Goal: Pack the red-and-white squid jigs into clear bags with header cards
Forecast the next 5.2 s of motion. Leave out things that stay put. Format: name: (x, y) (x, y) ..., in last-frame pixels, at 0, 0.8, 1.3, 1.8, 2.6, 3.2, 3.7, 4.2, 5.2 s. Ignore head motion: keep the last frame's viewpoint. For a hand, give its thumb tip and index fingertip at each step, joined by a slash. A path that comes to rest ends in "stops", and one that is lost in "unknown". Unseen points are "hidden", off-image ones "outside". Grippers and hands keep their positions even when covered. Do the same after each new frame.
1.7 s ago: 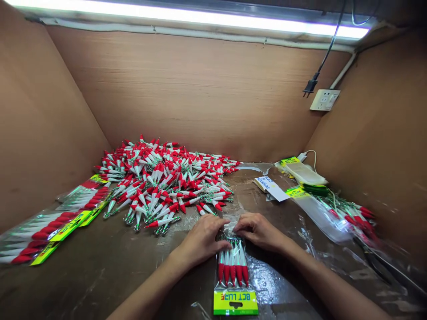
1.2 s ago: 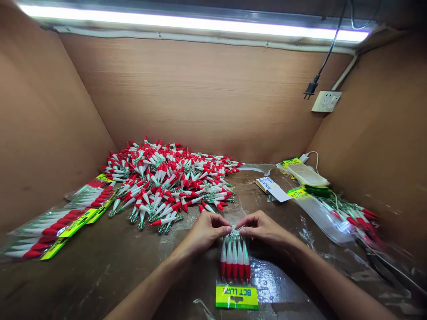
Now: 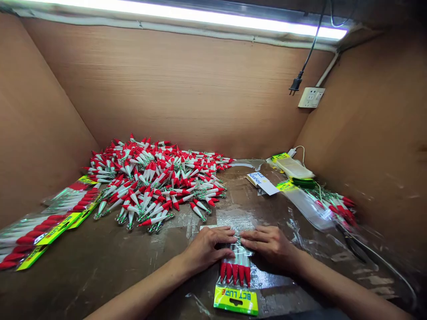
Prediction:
folded white card sleeve with blue lettering: (262, 183) (262, 183) (262, 183) (248, 195) (224, 245) (224, 246) (226, 243) (225, 237) (226, 242)
red-and-white squid jig: hidden hidden hidden hidden hidden (208, 176) (239, 190) (235, 235) (236, 245)
left hand: (236, 258)/(241, 239) (232, 247)/(230, 240) unknown
right hand: (253, 244)/(240, 243) (244, 242)/(246, 242) (246, 203)/(245, 206) (258, 202)/(256, 203) (210, 186)/(209, 186) (211, 176)/(212, 176) (247, 196)/(240, 193) (241, 235)/(237, 236) (217, 194)/(214, 191)

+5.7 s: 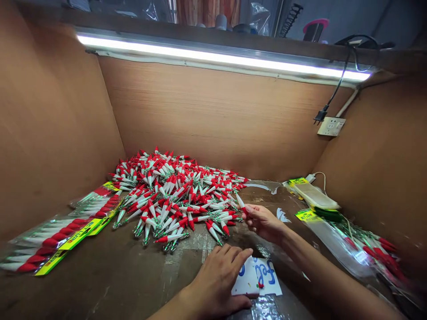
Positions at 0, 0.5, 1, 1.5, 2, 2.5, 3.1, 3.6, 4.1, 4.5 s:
folded white card sleeve with blue lettering: (250, 277) (251, 271) (246, 271) (250, 275) (246, 275) (246, 275) (249, 271) stops
red-and-white squid jig: (241, 204) (269, 261) (259, 278) stops
red-and-white squid jig: hidden hidden hidden hidden (226, 221) (259, 227) (261, 255) (259, 266) (261, 269) (261, 269)
red-and-white squid jig: hidden hidden hidden hidden hidden hidden hidden hidden (230, 204) (266, 223)
left hand: (254, 311)/(254, 253) (250, 299)/(251, 245) (249, 301)/(251, 243) (250, 312)/(253, 247) (231, 225)/(227, 209) (208, 166)/(209, 163) (239, 299)/(246, 252) (240, 293)/(244, 246) stops
right hand: (244, 208)/(239, 211) (280, 261)/(277, 263) (258, 272)/(257, 276) (234, 221)/(235, 218) (235, 220)/(237, 221) (266, 230)/(265, 231) (269, 258)/(265, 258) (259, 253)/(255, 254) (244, 217)/(236, 211) (272, 223)/(265, 211)

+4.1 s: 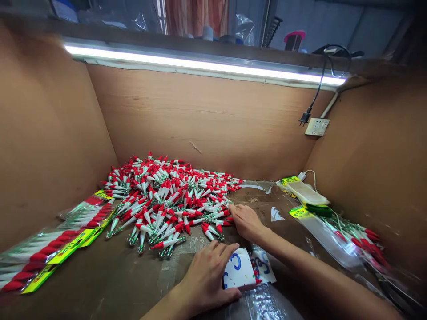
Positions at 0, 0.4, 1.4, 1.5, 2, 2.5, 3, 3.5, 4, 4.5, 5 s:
red-and-white squid jig: (225, 205) (259, 222) (255, 256) (256, 257) (255, 260) (255, 260) (255, 260) hidden hidden hidden hidden
red-and-white squid jig: hidden hidden hidden hidden hidden (228, 214) (232, 215) (229, 226) (224, 231) (225, 232) (223, 238)
left hand: (237, 297)/(239, 247) (236, 293)/(240, 247) (237, 285)/(241, 242) (237, 287)/(241, 243) (240, 296)/(241, 251) (242, 305)/(240, 251) (222, 232)/(219, 234) (224, 232)/(224, 228) (221, 231)/(224, 234) (222, 232)/(223, 234) (228, 239)/(231, 239)
right hand: (239, 217)/(232, 212) (265, 222)/(259, 211) (254, 255)/(249, 256) (255, 257)/(250, 259) (233, 214)/(231, 215) (231, 215)/(233, 217) (236, 223)/(237, 226) (235, 231)/(234, 234) (231, 240)/(230, 242) (230, 241)/(230, 246) (226, 246)/(226, 252)

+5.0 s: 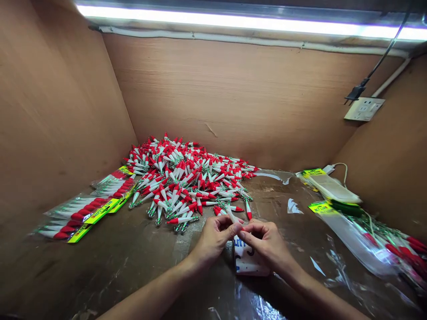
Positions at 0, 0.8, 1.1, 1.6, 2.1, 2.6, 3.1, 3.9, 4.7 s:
red-and-white squid jig: (236, 223) (245, 230) (247, 231) (243, 230) (246, 232) (245, 234) (244, 231) (241, 234) (241, 235)
left hand: (242, 224)/(245, 225) (247, 232)/(250, 245) (248, 233)/(251, 246) (242, 229)/(248, 235) (245, 230)/(252, 237) (243, 229)/(251, 237) (243, 228)/(245, 231) (239, 228)/(241, 234) (239, 227)/(241, 233)
right hand: (239, 231)/(238, 237) (248, 225)/(244, 231) (248, 222)/(246, 234) (252, 220)/(247, 232) (251, 219)/(249, 231) (248, 223)/(246, 233) (248, 224)/(245, 231) stops

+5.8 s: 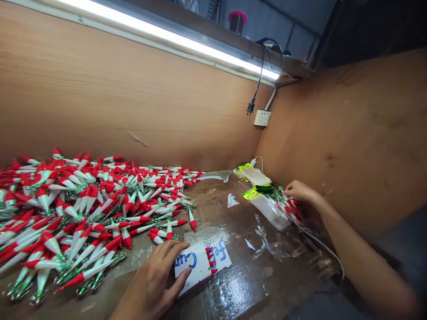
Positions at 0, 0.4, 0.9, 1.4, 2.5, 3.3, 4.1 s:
red-and-white squid jig: (191, 219) (191, 219) (192, 213) (213, 212) (210, 247) stops
left hand: (188, 268)/(191, 248) (190, 283)/(194, 249) (186, 305)/(196, 256) (185, 293)/(193, 255) (188, 288)/(194, 256) (190, 290)/(198, 260) (192, 281)/(196, 256)
right hand: (285, 192)/(288, 198) (256, 196)/(257, 200) (196, 218)/(198, 218) (221, 215)/(219, 215) (214, 242)/(210, 239) (214, 247)/(209, 243) (255, 206)/(256, 205)

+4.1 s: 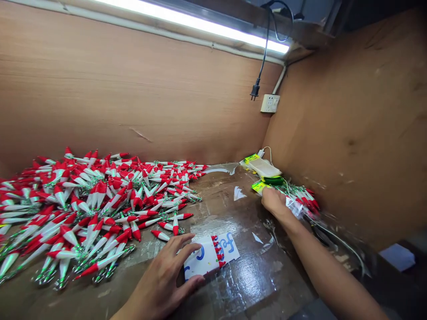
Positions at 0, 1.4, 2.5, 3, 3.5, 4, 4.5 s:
folded white card sleeve with blue lettering: (207, 254) (206, 265) (223, 225) (235, 220) (228, 245) (224, 261) (228, 259)
clear bag with yellow header card: (278, 197) (181, 241) (160, 243) (174, 241) (179, 273) (182, 277) (165, 290)
left hand: (197, 274)/(201, 250) (172, 233)/(175, 244) (159, 226)/(165, 234) (170, 234)/(174, 243) (182, 260)/(179, 270) (189, 275)/(196, 252) (223, 290)/(213, 263)
right hand: (264, 198)/(264, 197) (216, 218)/(209, 214) (218, 260)/(211, 238) (246, 235)/(235, 201) (250, 255)/(223, 221) (249, 269)/(220, 235) (247, 271)/(220, 235)

